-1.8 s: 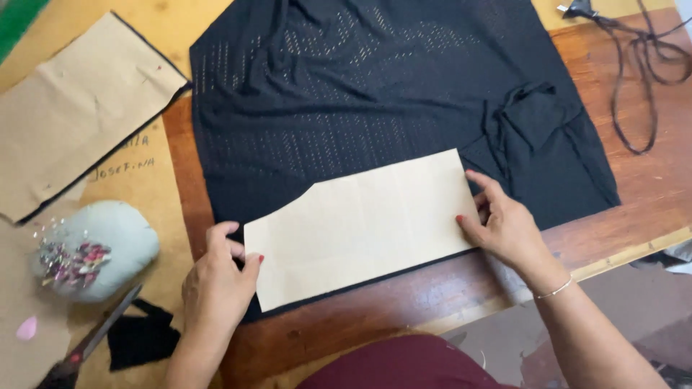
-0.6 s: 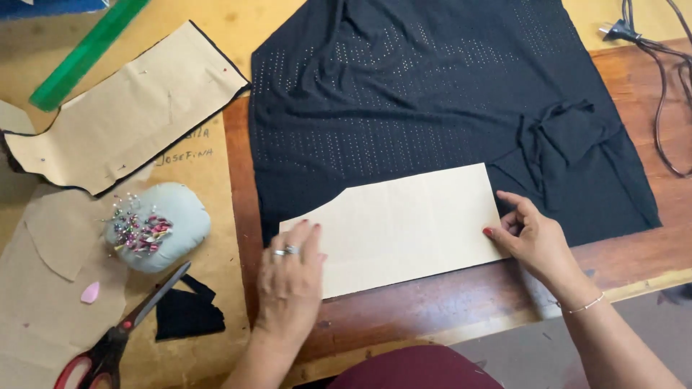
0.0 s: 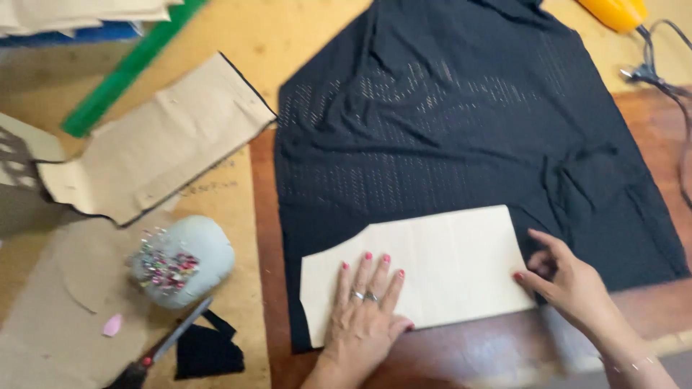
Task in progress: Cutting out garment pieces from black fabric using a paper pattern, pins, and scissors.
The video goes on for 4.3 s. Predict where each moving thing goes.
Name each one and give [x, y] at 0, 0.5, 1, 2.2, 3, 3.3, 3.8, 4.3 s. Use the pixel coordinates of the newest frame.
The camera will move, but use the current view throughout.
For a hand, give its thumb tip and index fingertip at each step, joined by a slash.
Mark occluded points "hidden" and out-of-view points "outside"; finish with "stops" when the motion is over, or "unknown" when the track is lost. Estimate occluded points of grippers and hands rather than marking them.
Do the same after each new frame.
cream paper pattern piece: [416, 274] [420, 267] [420, 267] [420, 267] [420, 267] [418, 269] [407, 270] [397, 272]
brown paper pattern pinned to cut black fabric: [160, 143] [160, 143] [160, 143] [176, 137] [156, 126] stops
left hand: [411, 326]/[403, 275] [370, 168]/[367, 143] [357, 136]/[337, 101] [260, 217]/[277, 194] [198, 173]/[196, 162] [326, 312]/[328, 297] [347, 343]/[348, 330] [335, 338]/[343, 331]
right hand: [521, 276]/[532, 236] [559, 129]/[562, 116] [553, 124]/[565, 109] [220, 73]/[213, 50] [333, 72]/[318, 60] [532, 212]/[528, 199] [546, 282]/[548, 265] [526, 293]/[529, 270]

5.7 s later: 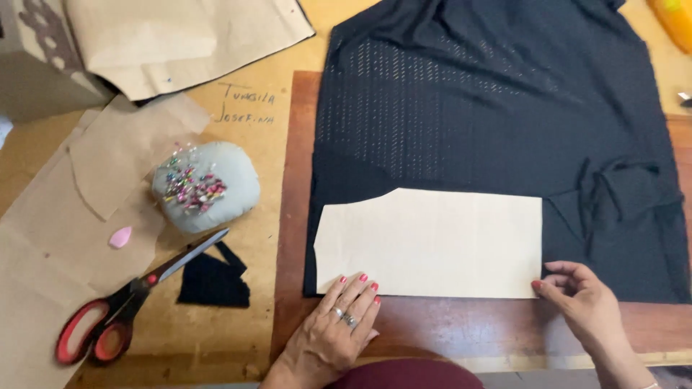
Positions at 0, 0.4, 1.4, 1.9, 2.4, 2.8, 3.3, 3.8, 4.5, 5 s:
cream paper pattern piece: [429, 244] [425, 244] [423, 218] stops
brown paper pattern pinned to cut black fabric: [189, 38] [189, 38] [189, 38] [199, 27] [180, 9] outside [335, 23] [350, 5] [335, 50] [316, 102]
left hand: [377, 321]/[377, 301] [375, 324]/[376, 301] [228, 253]/[234, 239] unknown
right hand: [536, 282]/[547, 269] [533, 280]/[544, 270] [329, 58]/[337, 36] [277, 15]/[295, 6] outside outside [483, 61]/outside [511, 68]/outside [461, 90]/[480, 7] [336, 75]/[332, 60]

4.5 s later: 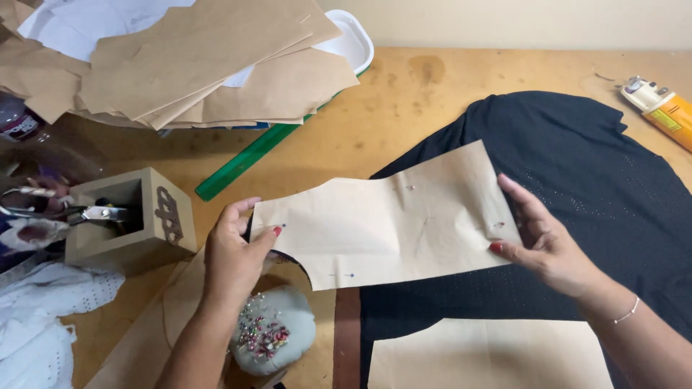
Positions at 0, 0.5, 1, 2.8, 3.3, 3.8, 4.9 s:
cream paper pattern piece: [487, 357] [487, 357] [487, 357] [487, 357] [487, 357] [491, 380] [499, 371]
brown paper pattern pinned to cut black fabric: [384, 227] [365, 248] [366, 256] [345, 225] [318, 220] stops
left hand: [274, 229]/[259, 202] [326, 219]/[321, 202] [325, 217]/[322, 223] [295, 182]/[290, 191] [327, 364]/[327, 364] outside outside
right hand: [498, 248]/[499, 180] [382, 228]/[377, 216] [354, 216]/[356, 211] [350, 188]/[342, 179] [525, 315]/[521, 301] outside/[611, 372] outside/[616, 376]

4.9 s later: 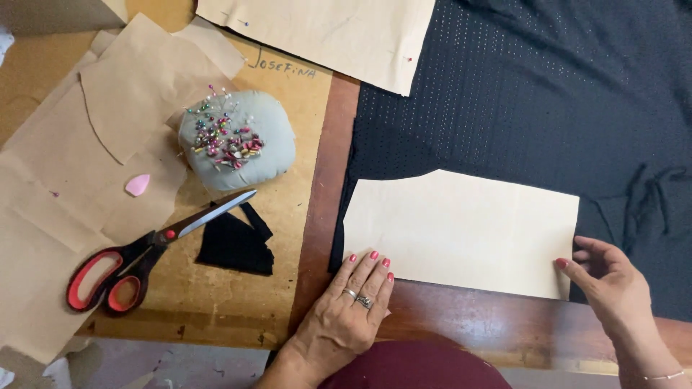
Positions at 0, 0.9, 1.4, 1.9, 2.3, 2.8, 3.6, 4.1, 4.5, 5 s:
cream paper pattern piece: [460, 232] [431, 228] [454, 228] [456, 226] [456, 226] [456, 226] [456, 226] [456, 226] [456, 226] [473, 223]
left hand: [389, 301]/[393, 275] [392, 295]/[397, 274] [389, 295]/[396, 273] [391, 285]/[387, 260] [375, 280]/[382, 258] [381, 277]/[390, 260] [389, 278]/[401, 265] [387, 276]/[392, 272] [352, 235]/[335, 226] [360, 236]/[350, 230]
right hand: [560, 261]/[575, 244] [558, 262]/[575, 241] [564, 250]/[583, 229] [280, 138]/[272, 123] [261, 104]/[270, 101] [395, 231]/[384, 220] [387, 234]/[386, 226] [385, 242]/[374, 236] [384, 242]/[375, 237] [384, 239]/[380, 236]

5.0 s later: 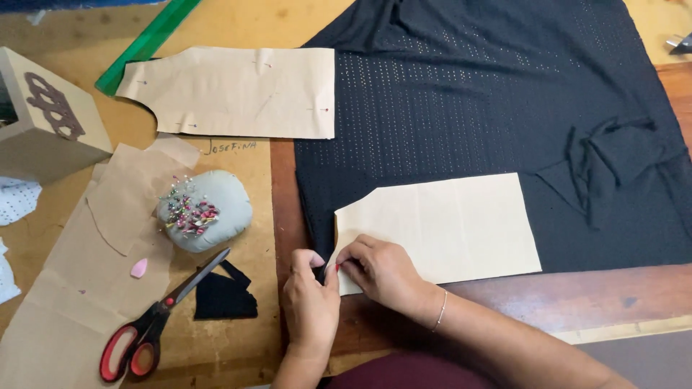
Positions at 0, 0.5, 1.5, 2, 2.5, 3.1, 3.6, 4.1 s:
blue-headed sewing pin: hidden hidden hidden [330, 223] [346, 227] stops
left hand: [330, 268]/[318, 266] [327, 267]/[309, 248] [384, 287]/[353, 246] [348, 275]/[354, 248] [368, 273]/[344, 241] [368, 269]/[332, 235] stops
right hand: [346, 266]/[341, 264] [346, 265]/[345, 266] [180, 196]/[194, 195] [333, 222]/[337, 227] [350, 230]/[351, 230] [350, 224]/[352, 225] stops

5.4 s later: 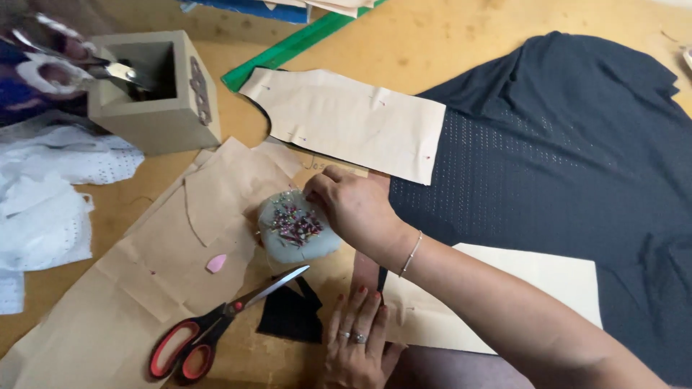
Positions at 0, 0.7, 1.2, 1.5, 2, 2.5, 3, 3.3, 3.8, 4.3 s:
red-headed sewing pin: hidden [597, 284] outside [687, 382] outside [640, 364] [628, 347] [622, 348] [611, 346] [619, 348]
left hand: [404, 347]/[386, 308] [483, 348]/[492, 310] [508, 365]/[527, 317] [509, 365]/[531, 323] [529, 378]/[541, 326] [589, 358]/[580, 351] [603, 362]/[592, 354] [601, 362]/[590, 353] [604, 363]/[593, 353] [603, 361]/[601, 352]
right hand: [309, 198]/[313, 196] [587, 274]/[597, 280] outside/[686, 378] [665, 377]/[653, 370] [627, 382]/[623, 383] [629, 365]/[619, 360] [619, 349]/[613, 349] [607, 348]/[605, 345] [599, 346]/[600, 346] [641, 353]/[637, 346]

